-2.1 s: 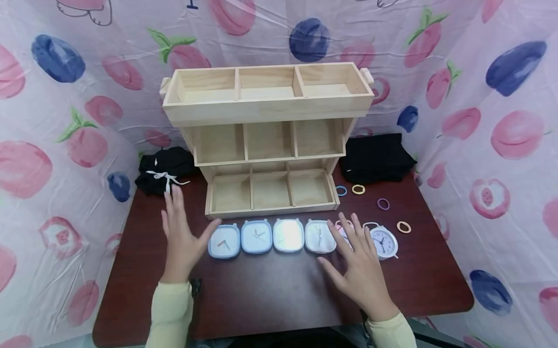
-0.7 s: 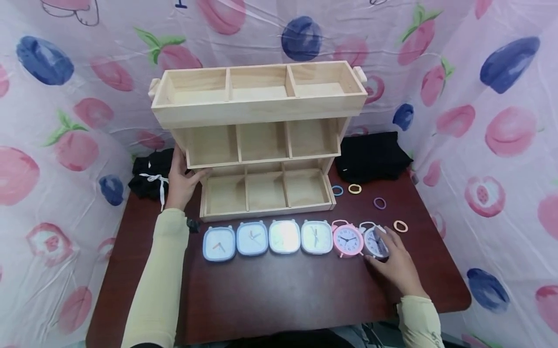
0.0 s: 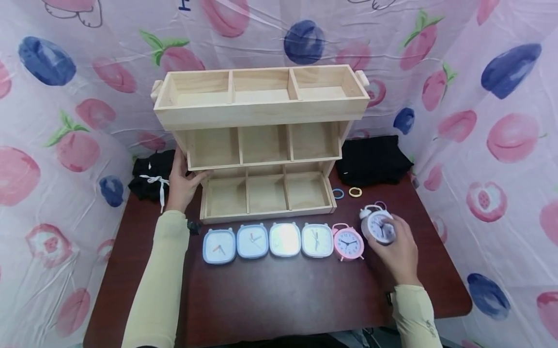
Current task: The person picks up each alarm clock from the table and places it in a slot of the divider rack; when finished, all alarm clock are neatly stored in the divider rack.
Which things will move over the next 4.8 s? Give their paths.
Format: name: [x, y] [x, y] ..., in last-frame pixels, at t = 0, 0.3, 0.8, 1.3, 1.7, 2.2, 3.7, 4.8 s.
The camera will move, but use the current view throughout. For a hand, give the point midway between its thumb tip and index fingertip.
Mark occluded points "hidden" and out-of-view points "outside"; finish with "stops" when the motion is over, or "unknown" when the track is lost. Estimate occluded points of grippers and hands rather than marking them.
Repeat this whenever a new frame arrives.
white round twin-bell alarm clock: [379, 225] [341, 204] [306, 192] stops
pink round twin-bell alarm clock: [348, 243] [348, 243] [348, 243] [348, 243] [348, 243] [347, 244] [351, 221] [266, 196]
right hand: [381, 229] [345, 209] [311, 194] [307, 201] [316, 201] [344, 240] [354, 222] [269, 202]

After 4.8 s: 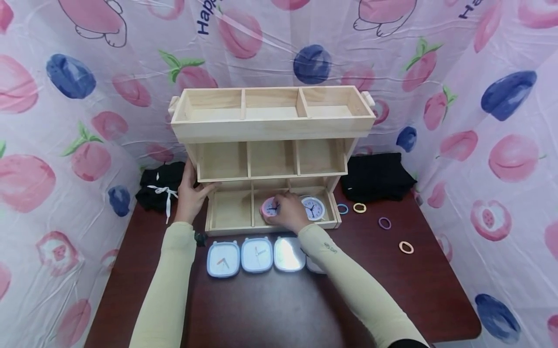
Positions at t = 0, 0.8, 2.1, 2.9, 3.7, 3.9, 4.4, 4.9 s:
white square alarm clock: [316, 261] [316, 261] [322, 255] [263, 216] [226, 213] stops
right hand: [275, 214] [294, 223] [327, 255] [267, 218] [230, 220] [232, 223] [260, 233] [294, 254]

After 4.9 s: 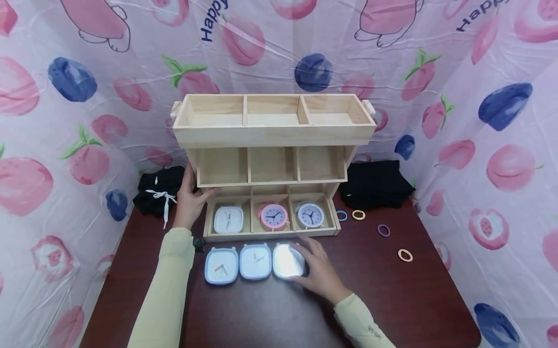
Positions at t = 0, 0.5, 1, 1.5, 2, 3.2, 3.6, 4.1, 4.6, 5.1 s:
white square alarm clock: [289, 261] [288, 261] [294, 260] [320, 218] [324, 164] stops
right hand: [294, 261] [292, 265] [299, 268] [326, 229] [327, 173] [311, 190] [271, 253] [264, 261] [267, 265] [272, 255]

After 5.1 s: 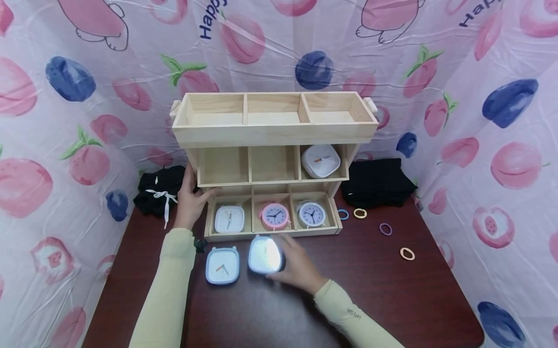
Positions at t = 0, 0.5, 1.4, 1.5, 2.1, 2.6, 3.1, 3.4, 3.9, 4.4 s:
blue square alarm clock: [265, 255] [280, 176] [272, 163] stops
blue square alarm clock: [222, 266] [222, 266] [222, 266] [222, 266] [222, 266] [222, 267] [222, 267] [228, 262] [229, 184] [221, 163]
right hand: [274, 255] [288, 188] [277, 171] [277, 171] [245, 240] [231, 268] [232, 266] [238, 260] [239, 196] [227, 172]

